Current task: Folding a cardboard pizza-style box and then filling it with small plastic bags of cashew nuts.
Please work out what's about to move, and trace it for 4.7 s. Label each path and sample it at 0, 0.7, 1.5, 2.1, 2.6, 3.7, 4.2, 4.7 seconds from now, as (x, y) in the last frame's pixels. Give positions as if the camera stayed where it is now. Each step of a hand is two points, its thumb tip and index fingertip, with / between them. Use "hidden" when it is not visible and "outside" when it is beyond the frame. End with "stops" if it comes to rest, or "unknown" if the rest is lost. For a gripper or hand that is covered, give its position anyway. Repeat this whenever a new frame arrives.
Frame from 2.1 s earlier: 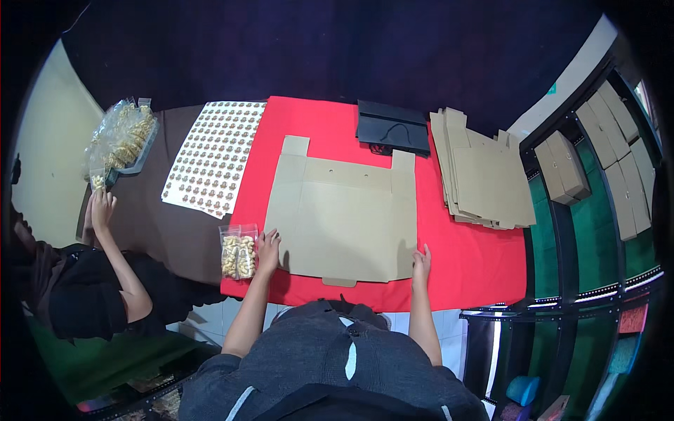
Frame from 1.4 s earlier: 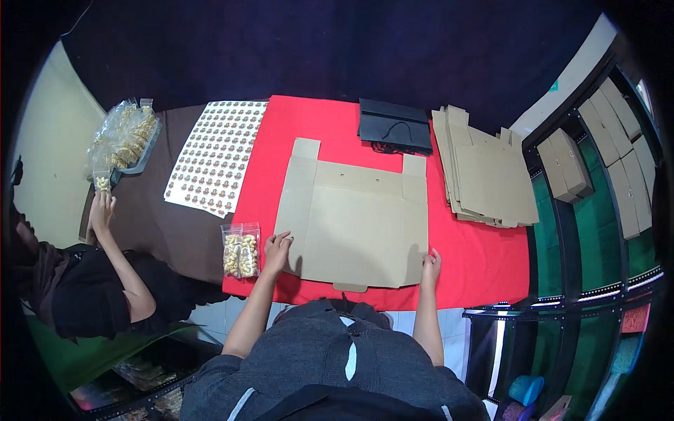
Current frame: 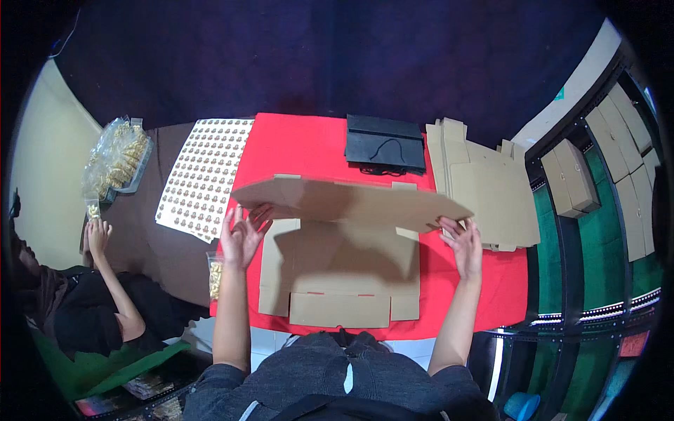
brown cardboard box: (342, 244) (349, 218) (327, 211) (334, 211) (340, 224) (340, 231) (348, 234) (349, 234)
left hand: (231, 212)/(250, 197) (316, 287)/(292, 269) (307, 308)/(297, 286) (276, 301)/(261, 291) (308, 316)/(303, 303) (283, 305)/(274, 287) (286, 310)/(289, 292) (293, 309)/(290, 306)
right hand: (473, 222)/(454, 212) (448, 171)/(453, 154) (397, 187)/(410, 156) (402, 280)/(408, 259) (408, 277)/(421, 255) (373, 321)/(372, 303) (389, 326)/(386, 319) (395, 324)/(392, 319)

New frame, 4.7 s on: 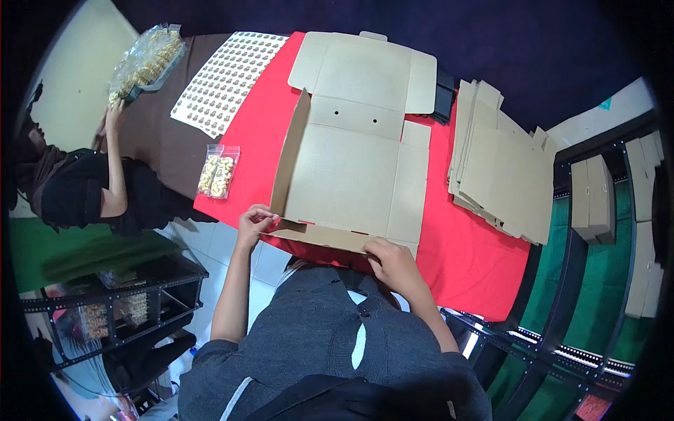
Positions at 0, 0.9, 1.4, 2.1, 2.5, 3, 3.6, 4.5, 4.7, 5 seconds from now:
brown cardboard box: (352, 151) (354, 154) (347, 154) (354, 151) (348, 146) (338, 143) (327, 147) (332, 141) (336, 143) (338, 145)
left hand: (275, 218)/(273, 214) (281, 231)/(278, 215) (291, 226)/(286, 212) (285, 227)/(283, 213) (284, 233)/(286, 219) (264, 223)/(269, 213) (250, 214)/(245, 209) (271, 206)/(286, 185) (276, 208)/(291, 200) (281, 206)/(285, 207)
right hand: (371, 258)/(369, 251) (369, 264)/(370, 251) (414, 273)/(421, 243) (422, 249)/(420, 241) (419, 235)/(421, 233) (398, 237)/(409, 221) (344, 238)/(365, 231) (302, 228)/(316, 198) (315, 236)/(315, 209) (320, 236)/(316, 216)

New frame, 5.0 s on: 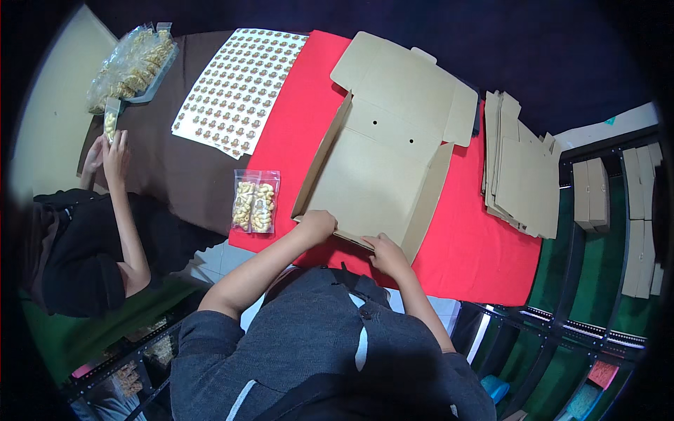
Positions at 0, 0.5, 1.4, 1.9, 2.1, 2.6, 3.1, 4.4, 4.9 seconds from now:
small clear bag of cashews: (264, 203) (264, 203) (264, 203) (277, 199) (271, 186) (311, 169) (319, 179) (380, 206) (407, 221)
small clear bag of cashews: (244, 201) (244, 201) (244, 201) (244, 201) (244, 201) (265, 197) stops
left hand: (326, 231)/(328, 230) (323, 238)/(324, 233) (243, 219)/(235, 206) (253, 226)/(243, 213) (253, 223)/(243, 212) (271, 217)/(265, 209) (311, 193)/(314, 171) (376, 216)/(368, 200) (402, 228)/(397, 213)
right hand: (372, 258)/(365, 238) (375, 255)/(367, 244) (268, 226)/(265, 209) (271, 215)/(268, 210) (274, 212)/(270, 203) (320, 206)/(321, 186) (325, 222)/(362, 182) (386, 221)/(385, 192) (417, 229)/(411, 207)

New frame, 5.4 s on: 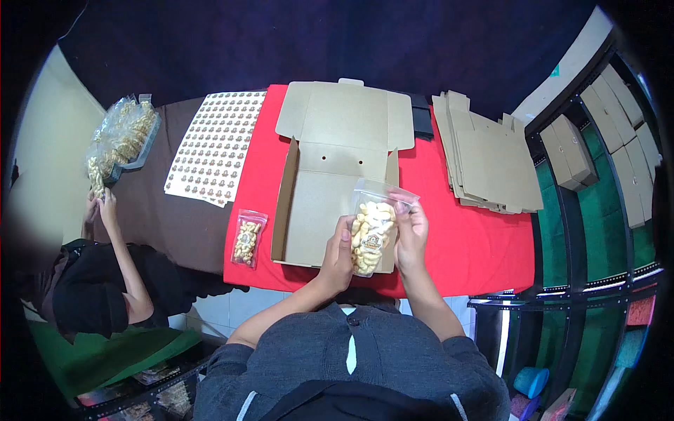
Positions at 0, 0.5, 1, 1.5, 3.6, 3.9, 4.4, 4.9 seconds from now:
small clear bag of cashews: (375, 228) (361, 238) (352, 248) (357, 250) (364, 237) (363, 245) (369, 251) (366, 232)
left hand: (344, 230)/(362, 220) (358, 228)/(350, 215) (342, 237)/(341, 237) (339, 242)/(334, 202) (361, 241)/(358, 226) (356, 246)/(368, 233) (354, 241)/(365, 226) (364, 241)/(360, 213)
right hand: (399, 205)/(391, 196) (367, 226)/(369, 226) (356, 231)/(355, 233) (373, 232)/(363, 236) (360, 230)/(380, 205) (369, 233)/(377, 225) (382, 221)/(377, 223) (383, 219)/(378, 211)

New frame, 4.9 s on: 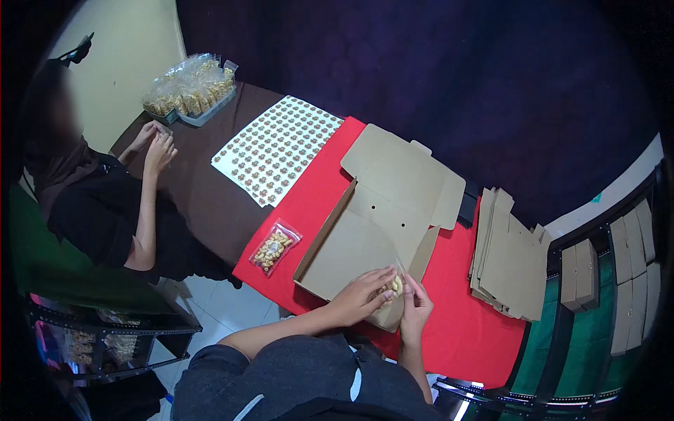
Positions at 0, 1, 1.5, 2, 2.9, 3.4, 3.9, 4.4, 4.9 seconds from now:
small clear bag of cashews: (393, 290) (379, 296) (383, 299) (389, 294) (386, 295) (383, 298) (378, 302) (358, 294) (349, 299)
left hand: (389, 298)/(395, 273) (383, 296)/(383, 291) (375, 297)/(383, 296) (376, 286)/(379, 277) (389, 301)/(386, 293) (380, 296)/(384, 293) (372, 284)/(381, 286) (358, 301)/(357, 277) (345, 293)/(347, 280)
right hand: (411, 285)/(408, 276) (397, 294)/(397, 294) (403, 300)/(397, 298) (413, 290)/(407, 287) (395, 291)/(413, 276) (398, 297)/(396, 295) (408, 296)/(391, 291) (386, 288)/(381, 277) (363, 300)/(360, 288)

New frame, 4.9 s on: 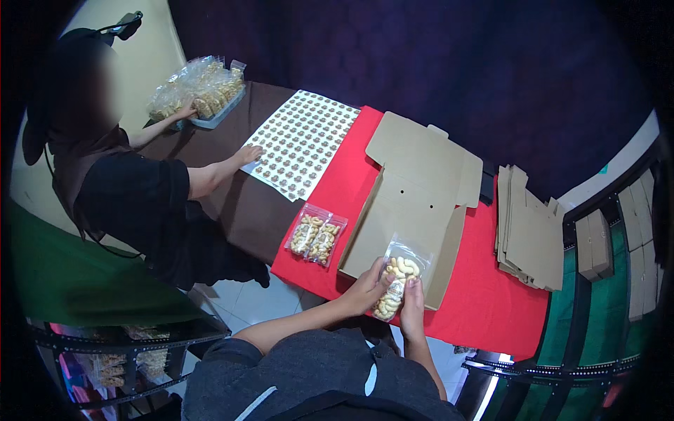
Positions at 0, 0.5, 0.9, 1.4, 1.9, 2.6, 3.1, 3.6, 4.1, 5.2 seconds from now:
small clear bag of cashews: (398, 281) (416, 277) (425, 274) (416, 263) (408, 257) (373, 251) (367, 255) (375, 257) stops
small clear bag of cashews: (325, 240) (325, 240) (325, 240) (325, 240) (325, 240) (325, 240) (325, 240) (334, 240) (323, 238) (431, 229)
left hand: (394, 276)/(392, 264) (409, 275)/(402, 261) (415, 267)/(415, 261) (408, 257)/(407, 254) (394, 257)/(388, 232) (370, 278)/(366, 270) (349, 254)/(351, 249) (310, 259)/(311, 254) (304, 260)/(307, 255) (386, 244)/(381, 221)
right hand: (409, 281)/(404, 270) (423, 273)/(412, 265) (439, 260)/(432, 257) (424, 258)/(418, 258) (423, 248)/(411, 247) (373, 255)/(371, 255) (365, 268)/(359, 268) (341, 239)/(332, 237) (306, 236)/(308, 238) (417, 256)/(426, 233)

